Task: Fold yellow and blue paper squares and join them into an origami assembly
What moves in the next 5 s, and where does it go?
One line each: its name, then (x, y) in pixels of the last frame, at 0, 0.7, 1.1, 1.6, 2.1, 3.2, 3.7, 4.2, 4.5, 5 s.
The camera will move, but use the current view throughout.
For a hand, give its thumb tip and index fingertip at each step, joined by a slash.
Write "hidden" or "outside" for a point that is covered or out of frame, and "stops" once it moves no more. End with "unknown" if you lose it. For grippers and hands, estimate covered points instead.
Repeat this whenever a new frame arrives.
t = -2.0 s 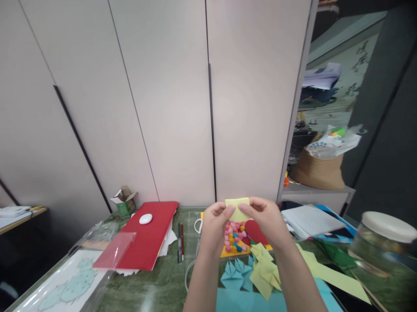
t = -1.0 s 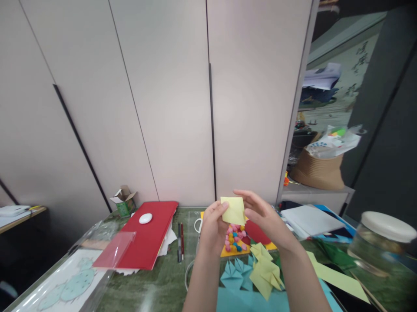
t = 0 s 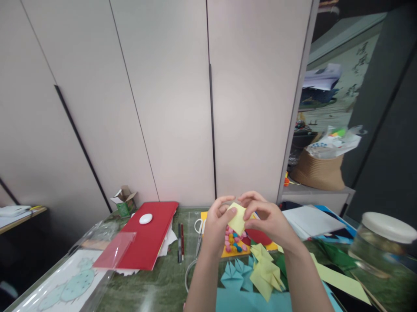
folded yellow paper square: (237, 218) (241, 211) (240, 211) (239, 209) (239, 209) (241, 213) stops
left hand: (237, 209)/(235, 201) (231, 203)/(235, 198) (238, 206)/(233, 199) (234, 207)/(228, 202) (234, 207)/(227, 203) (235, 208)/(228, 204) (233, 207)/(227, 202) stops
right hand: (242, 222)/(247, 223) (244, 199)/(247, 204) (240, 201)/(244, 200) (236, 205)/(240, 193) (238, 204)/(241, 190) (248, 199)/(249, 194) (247, 199)/(241, 197) (244, 201)/(244, 204) (246, 201)/(245, 204) (251, 196)/(246, 206)

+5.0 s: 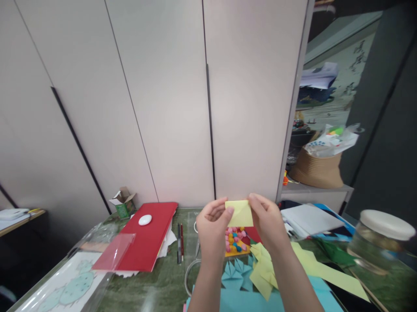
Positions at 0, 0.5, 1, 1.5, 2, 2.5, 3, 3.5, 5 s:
folded yellow paper square: (239, 213) (237, 209) (237, 207) (240, 207) (241, 205) (242, 204) (242, 203) (243, 202) (238, 197)
left hand: (231, 208)/(226, 200) (231, 206)/(223, 196) (230, 205)/(228, 202) (236, 213)/(234, 200) (238, 218)/(236, 199) (238, 217)/(236, 199) (238, 218)/(236, 197) (239, 217)/(236, 197) (232, 206)/(225, 195)
right hand: (248, 196)/(244, 206) (238, 202)/(239, 209) (235, 204)/(231, 205) (239, 204)/(233, 199) (239, 202)/(232, 198) (240, 201)/(236, 202) (240, 200)/(234, 201) (240, 199)/(234, 199) (235, 204)/(232, 203)

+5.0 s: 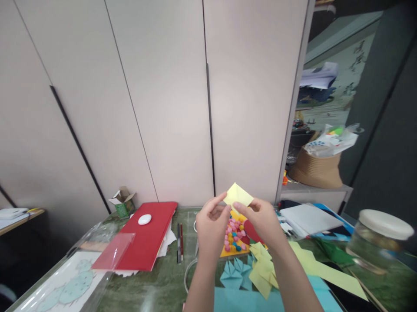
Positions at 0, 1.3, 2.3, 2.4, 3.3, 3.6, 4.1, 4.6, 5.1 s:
folded yellow paper square: (238, 197) (232, 194) (231, 195) (234, 198) (237, 204) (237, 205) (235, 206) (232, 205) (236, 204)
left hand: (231, 206)/(225, 195) (226, 203)/(217, 191) (226, 202)/(217, 189) (230, 205)/(218, 188) (236, 205)/(233, 200) (235, 206)/(234, 202) (235, 206)/(232, 201) (229, 203)/(227, 197) (233, 205)/(226, 198)
right hand: (235, 203)/(231, 203) (232, 208)/(238, 217) (236, 207)/(233, 212) (242, 199)/(235, 204) (234, 202)/(231, 199) (237, 202)/(245, 211) (243, 199)/(246, 207) (247, 194)/(240, 199) (236, 200)/(235, 204)

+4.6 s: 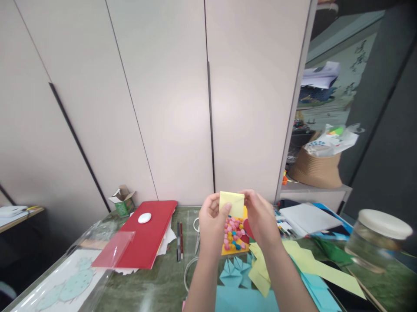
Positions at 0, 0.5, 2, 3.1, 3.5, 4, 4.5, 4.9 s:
left hand: (230, 202)/(227, 197) (233, 204)/(226, 197) (227, 203)/(224, 196) (236, 207)/(226, 195) (235, 206)/(227, 198) (231, 204)/(224, 204) stops
right hand: (247, 193)/(240, 199) (236, 199)/(235, 203) (243, 208)/(237, 208) (240, 201)/(242, 203) (240, 201)/(243, 202) (238, 205)/(239, 196) (247, 207)/(242, 204) (243, 212)/(242, 209)

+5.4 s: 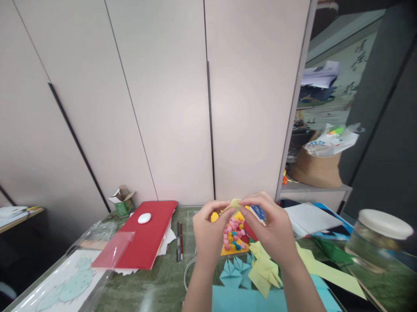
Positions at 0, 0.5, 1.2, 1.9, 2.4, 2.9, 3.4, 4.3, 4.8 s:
folded yellow paper square: (235, 205) (234, 204) (233, 208) (235, 212) (234, 210) (236, 218) (240, 218) (237, 214) (238, 215)
left hand: (231, 209)/(230, 206) (234, 208)/(231, 206) (234, 209)/(232, 207) (230, 206)/(233, 202) (229, 205)/(225, 196) (236, 215)/(239, 205) (239, 215)/(245, 204) (232, 209)/(230, 199) (235, 211)/(232, 202)
right hand: (243, 209)/(240, 208) (239, 204)/(237, 203) (239, 205)/(238, 208) (241, 203)/(243, 210) (249, 198)/(238, 197) (244, 215)/(245, 216) (243, 206)/(245, 207) (238, 208)/(238, 209) (240, 208)/(241, 209)

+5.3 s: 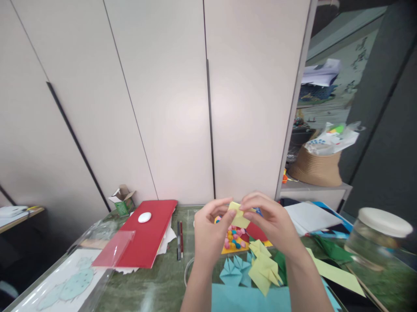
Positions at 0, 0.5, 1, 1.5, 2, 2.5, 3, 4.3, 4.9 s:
folded yellow paper square: (238, 216) (239, 217) (240, 216) (241, 218) (241, 220) (239, 221) (241, 222) (239, 211) (244, 209)
left hand: (235, 210)/(231, 200) (236, 212)/(235, 204) (237, 210)/(235, 204) (235, 210)/(236, 205) (237, 210)/(238, 205) (233, 209)/(232, 202) (234, 211)/(234, 204) (230, 205)/(228, 201) (232, 207)/(231, 202)
right hand: (244, 213)/(240, 212) (244, 209)/(242, 212) (241, 206)/(241, 209) (240, 205)/(239, 207) (239, 205)/(238, 205) (246, 211)/(240, 209) (243, 209)/(243, 213) (238, 208)/(235, 203) (239, 207)/(239, 210)

